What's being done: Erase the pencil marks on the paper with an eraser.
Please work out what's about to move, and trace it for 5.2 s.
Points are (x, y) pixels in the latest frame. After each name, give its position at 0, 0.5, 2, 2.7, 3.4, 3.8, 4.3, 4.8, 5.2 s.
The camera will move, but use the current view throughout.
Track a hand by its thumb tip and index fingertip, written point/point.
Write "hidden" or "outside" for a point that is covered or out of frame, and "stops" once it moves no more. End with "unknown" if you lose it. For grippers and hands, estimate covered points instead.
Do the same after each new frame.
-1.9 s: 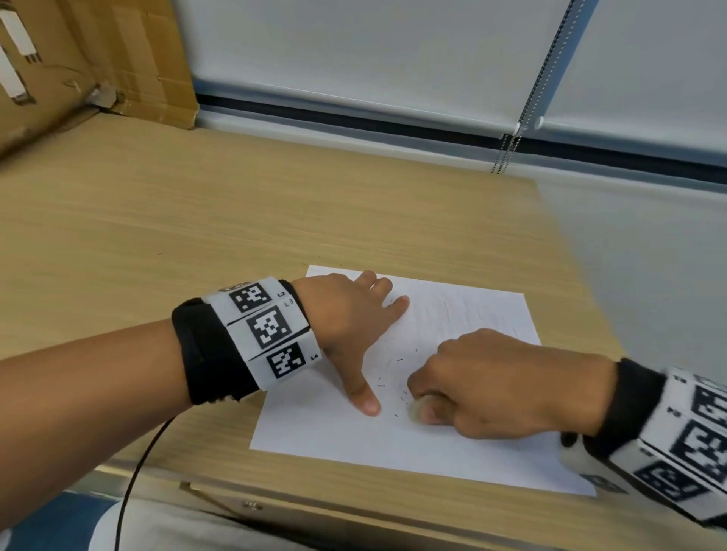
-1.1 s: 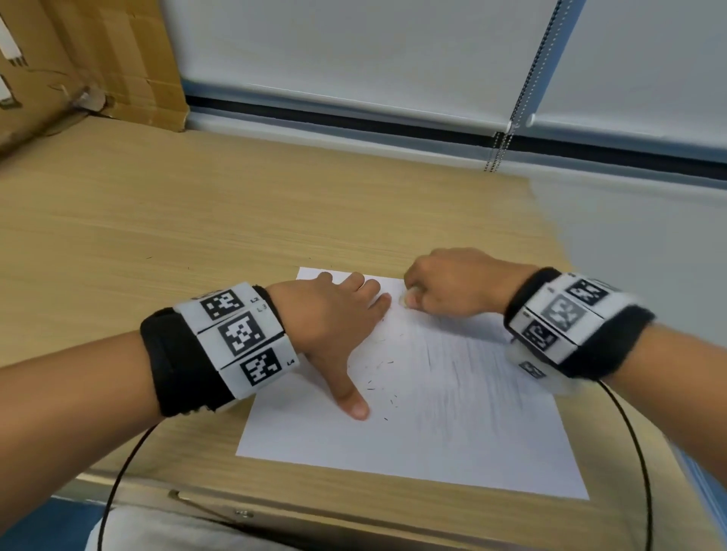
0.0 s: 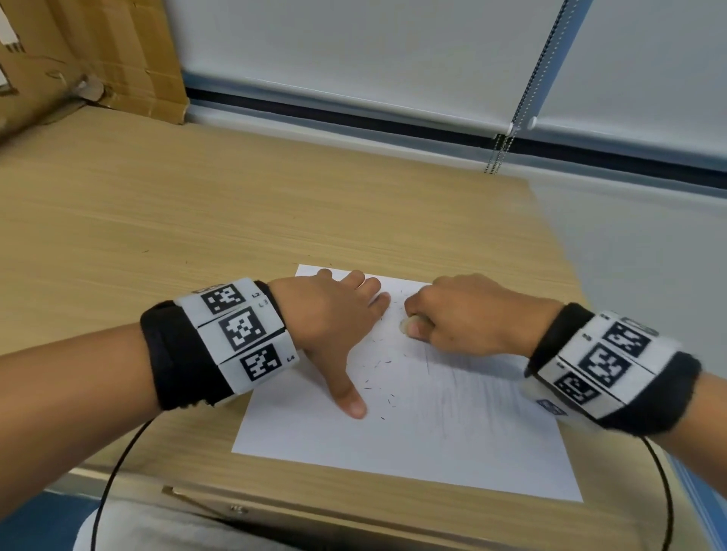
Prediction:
small white eraser: (407, 325) (401, 373) (502, 441) (521, 449) (524, 451) (524, 451) (522, 453) (520, 412) (468, 279)
left hand: (357, 415)/(388, 295) (357, 419)/(382, 298) (403, 532)/(450, 413) (426, 421)/(448, 344) (396, 333)/(382, 275) (401, 423)/(410, 335) (368, 406)/(371, 324) (372, 354)/(390, 289) (375, 361)/(395, 285)
right hand: (406, 322)/(440, 329) (397, 363)/(429, 370) (491, 452)/(487, 456) (530, 479)/(489, 394) (521, 479)/(490, 390) (509, 469)/(488, 394) (498, 448)/(492, 381) (499, 418)/(488, 420) (462, 286)/(453, 270)

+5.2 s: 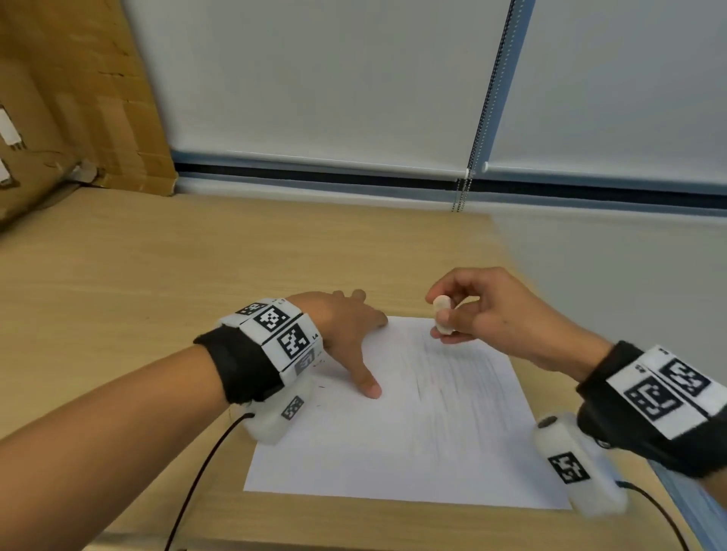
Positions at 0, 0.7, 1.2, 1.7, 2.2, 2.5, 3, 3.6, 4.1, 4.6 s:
small white eraser: (443, 312) (400, 317) (397, 323) (405, 329) (403, 328) (411, 356) (411, 383) (417, 389) (414, 407) (419, 438)
left hand: (370, 397)/(382, 324) (369, 396)/(380, 320) (370, 395)/(383, 319) (367, 400)/(382, 319) (365, 399)/(382, 320) (364, 399)/(381, 321) (365, 399)/(379, 319) (373, 454)/(398, 334) stops
right hand: (438, 319)/(429, 306) (393, 321)/(410, 319) (387, 331)/(401, 330) (395, 339)/(408, 335) (393, 341)/(406, 337) (399, 367)/(414, 360) (398, 394)/(416, 387) (402, 402)/(424, 395) (399, 420)/(418, 409) (402, 450)/(419, 437)

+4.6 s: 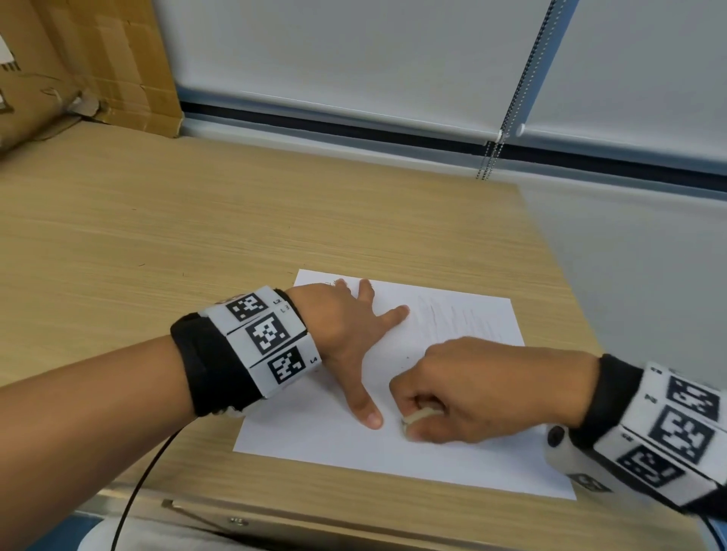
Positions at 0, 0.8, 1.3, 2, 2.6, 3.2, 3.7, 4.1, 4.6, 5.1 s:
small white eraser: (420, 416) (428, 372) (430, 394) (413, 286) (420, 320) (415, 329) (419, 349) (431, 339) (426, 387) (431, 372)
right hand: (401, 426)/(420, 415) (409, 386)/(433, 378) (418, 409)/(438, 398) (404, 294)/(415, 293) (415, 325)/(430, 321) (406, 333)/(423, 329) (412, 351)/(429, 346) (421, 348)/(440, 340) (421, 386)/(439, 379) (425, 378)/(443, 370)

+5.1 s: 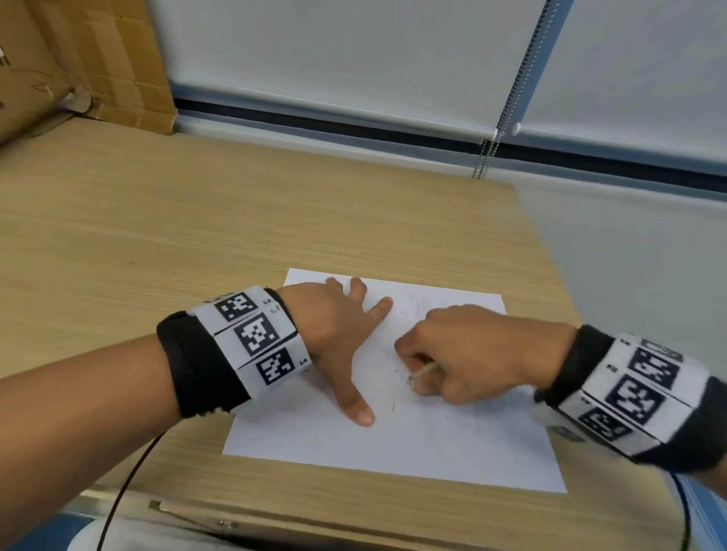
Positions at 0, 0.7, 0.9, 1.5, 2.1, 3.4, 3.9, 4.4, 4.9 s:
small white eraser: (423, 371) (400, 403) (428, 374) (424, 345) (414, 285) (420, 283) (417, 289) (418, 287) (427, 313)
left hand: (361, 425)/(389, 294) (360, 425)/(388, 294) (361, 425)/(390, 293) (359, 426)/(389, 294) (359, 427)/(388, 293) (390, 361)/(395, 288) (390, 364)/(398, 283) (387, 375)/(399, 283) (387, 375)/(400, 282)
right hand: (416, 378)/(435, 370) (393, 407)/(411, 401) (418, 384)/(439, 376) (419, 349)/(436, 345) (406, 293)/(420, 289) (409, 289)/(427, 290) (413, 294)/(426, 292) (413, 293)/(428, 292) (416, 318)/(432, 313)

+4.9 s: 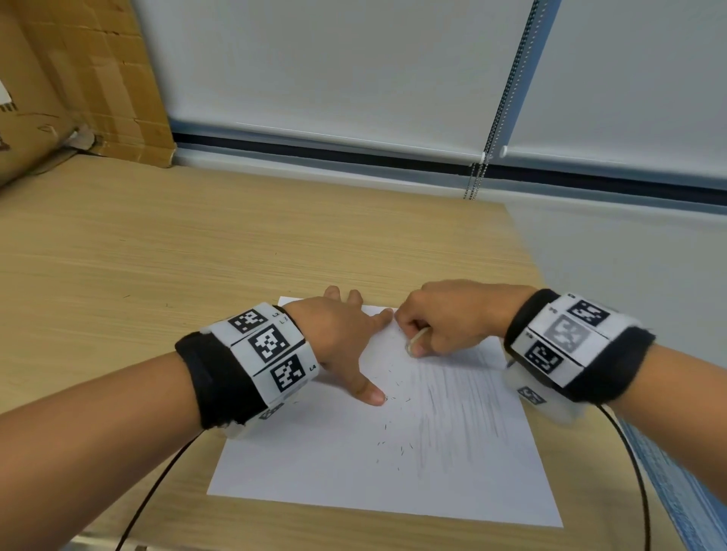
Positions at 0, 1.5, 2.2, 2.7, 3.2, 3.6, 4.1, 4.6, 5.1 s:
small white eraser: (417, 339) (414, 364) (429, 351) (425, 406) (419, 424) (418, 447) (423, 457) (429, 430) (427, 388)
right hand: (407, 344)/(422, 339) (406, 369)/(422, 366) (422, 356)/(440, 354) (417, 406)/(438, 401) (416, 422)/(435, 418) (415, 447)/(433, 439) (420, 458)/(439, 451) (422, 436)/(442, 429) (418, 392)/(438, 388)

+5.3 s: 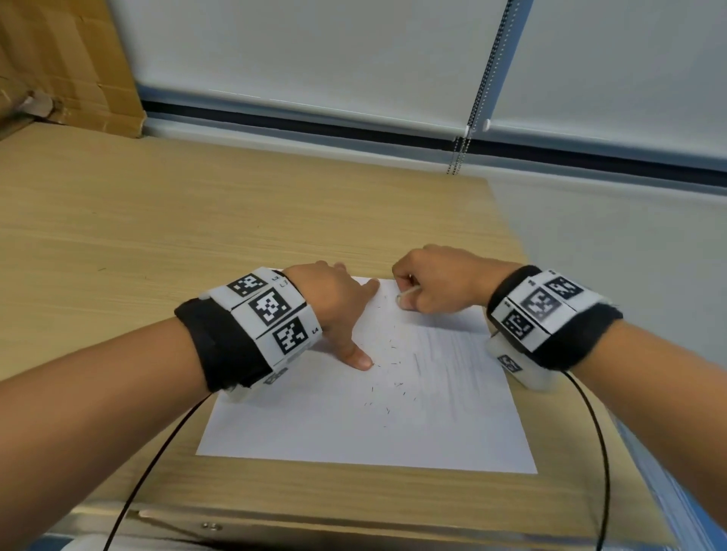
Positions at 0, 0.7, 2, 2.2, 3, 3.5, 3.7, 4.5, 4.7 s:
small white eraser: (408, 293) (427, 386) (492, 459) (491, 460) (492, 452) (493, 448) (491, 444) (454, 298) (424, 283)
left hand: (365, 368)/(373, 276) (365, 369)/(374, 276) (433, 518)/(451, 402) (404, 408)/(384, 324) (446, 398)/(443, 320) (399, 434)/(409, 344) (370, 397)/(358, 318) (395, 362)/(390, 277) (396, 358)/(393, 275)
right hand: (403, 296)/(415, 297) (418, 390)/(437, 385) (464, 472)/(460, 442) (466, 465)/(457, 434) (461, 463)/(461, 451) (466, 454)/(486, 458) (462, 446)/(490, 462) (436, 303)/(446, 309) (415, 288)/(425, 289)

